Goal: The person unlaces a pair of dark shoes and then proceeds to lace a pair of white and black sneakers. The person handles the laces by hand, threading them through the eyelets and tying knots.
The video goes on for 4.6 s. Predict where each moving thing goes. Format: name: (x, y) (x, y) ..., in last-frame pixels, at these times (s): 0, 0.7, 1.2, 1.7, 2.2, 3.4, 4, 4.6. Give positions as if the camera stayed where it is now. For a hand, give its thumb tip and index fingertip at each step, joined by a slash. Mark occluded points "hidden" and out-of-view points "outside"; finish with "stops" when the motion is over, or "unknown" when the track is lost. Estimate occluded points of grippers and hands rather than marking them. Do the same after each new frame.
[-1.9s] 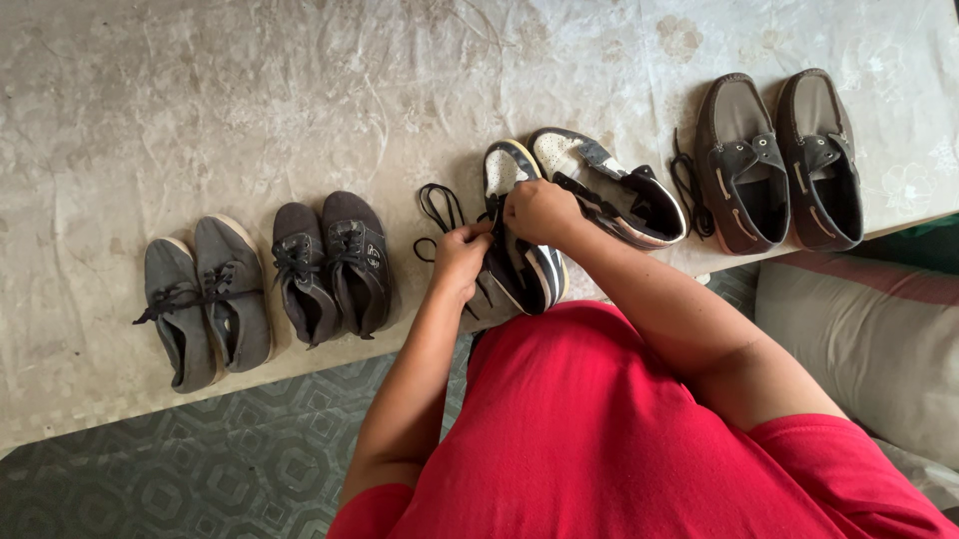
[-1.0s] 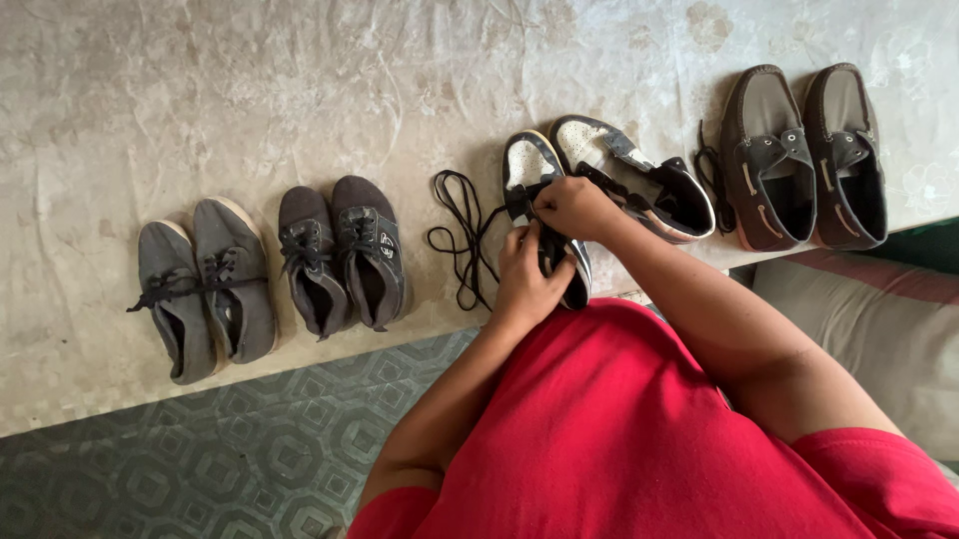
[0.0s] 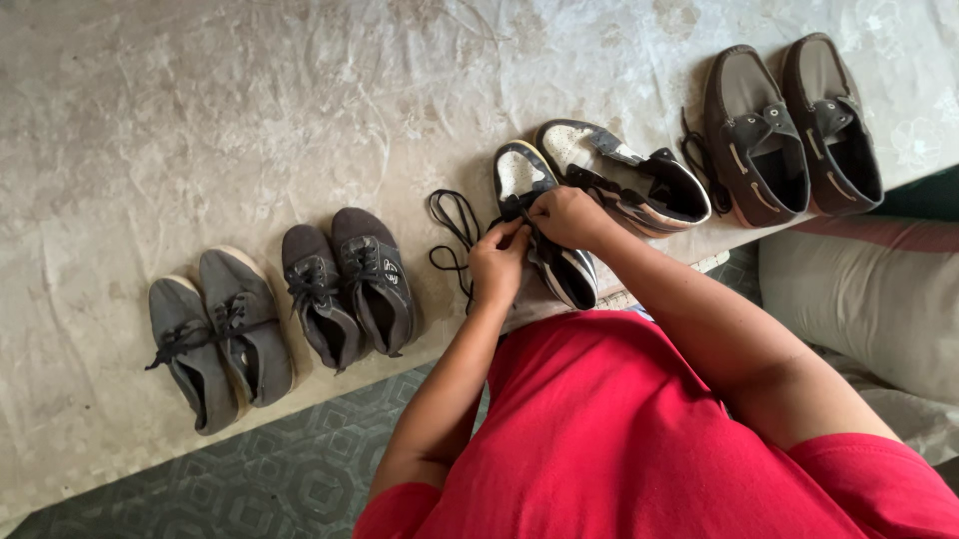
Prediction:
black shoelace: (506, 220) (476, 230) (499, 236) (484, 246) (511, 240) (502, 239) (500, 240) (484, 239)
left hand: (526, 228)/(520, 221) (381, 234)/(382, 233) (504, 244)/(491, 225) (446, 251)/(450, 255) (519, 234)/(511, 232) (498, 218)/(489, 225) (490, 237)/(483, 245) (334, 239)/(362, 247)
right hand: (535, 219)/(535, 218) (557, 230)/(544, 182) (546, 259)/(543, 197) (559, 242)/(553, 193) (560, 244)/(549, 196) (559, 241)/(547, 200) (558, 241)/(544, 206) (557, 241)/(543, 207)

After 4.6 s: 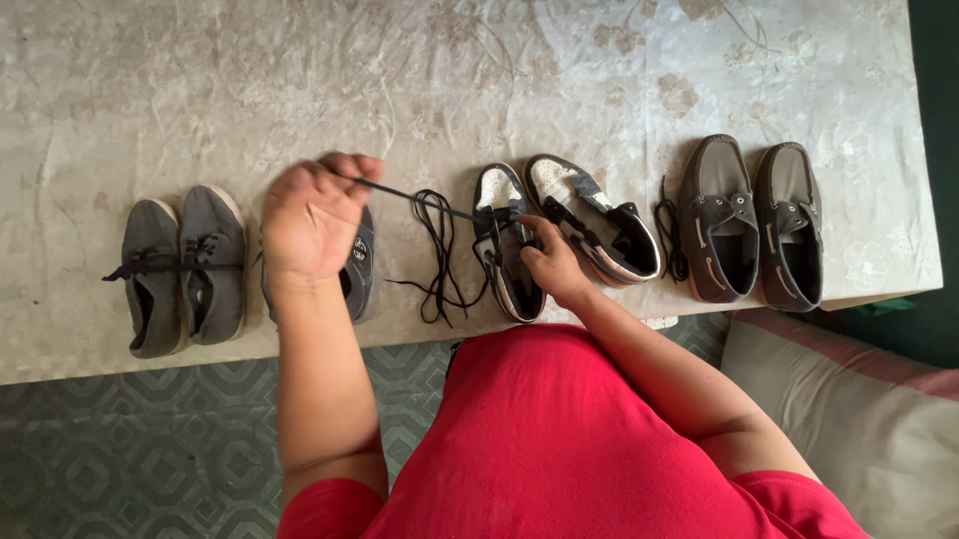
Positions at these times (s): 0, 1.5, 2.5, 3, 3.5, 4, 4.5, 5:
black shoelace: (444, 213) (506, 231) (498, 234) (505, 236) (518, 235) (553, 229) (589, 223) (510, 230)
left hand: (301, 174)/(326, 189) (507, 234)/(505, 233) (507, 236)/(508, 234) (503, 240)/(506, 240) (511, 243)/(505, 233) (502, 273)/(475, 222) (500, 267)/(483, 222) (504, 268)/(493, 251)
right hand: (525, 252)/(519, 218) (523, 260)/(526, 225) (528, 248)/(514, 227) (522, 236)/(511, 231) (530, 222)/(525, 225) (661, 131)/(650, 149) (798, 106)/(775, 121) (524, 212)/(517, 197)

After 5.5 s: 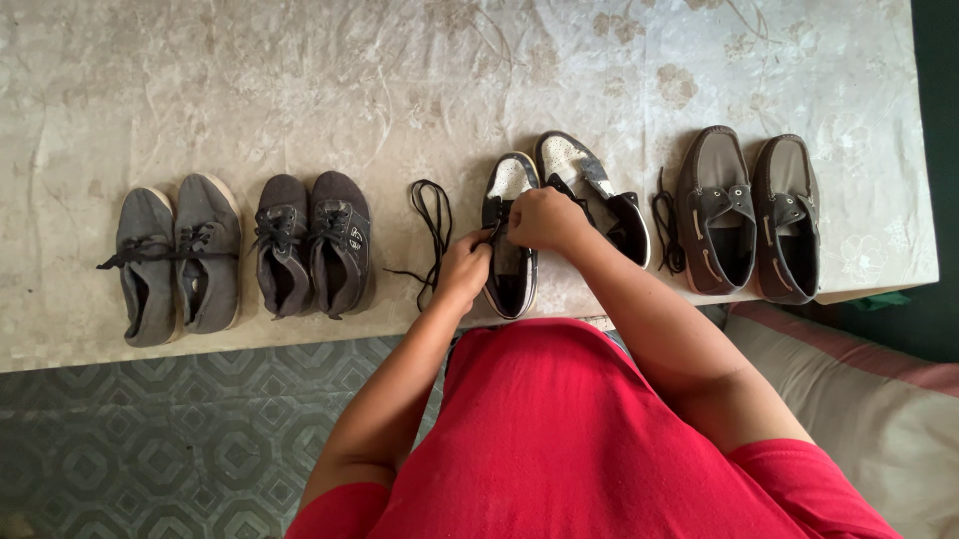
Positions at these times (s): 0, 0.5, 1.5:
left hand: (485, 245)/(493, 231) (508, 254)/(505, 239) (507, 227)/(505, 229)

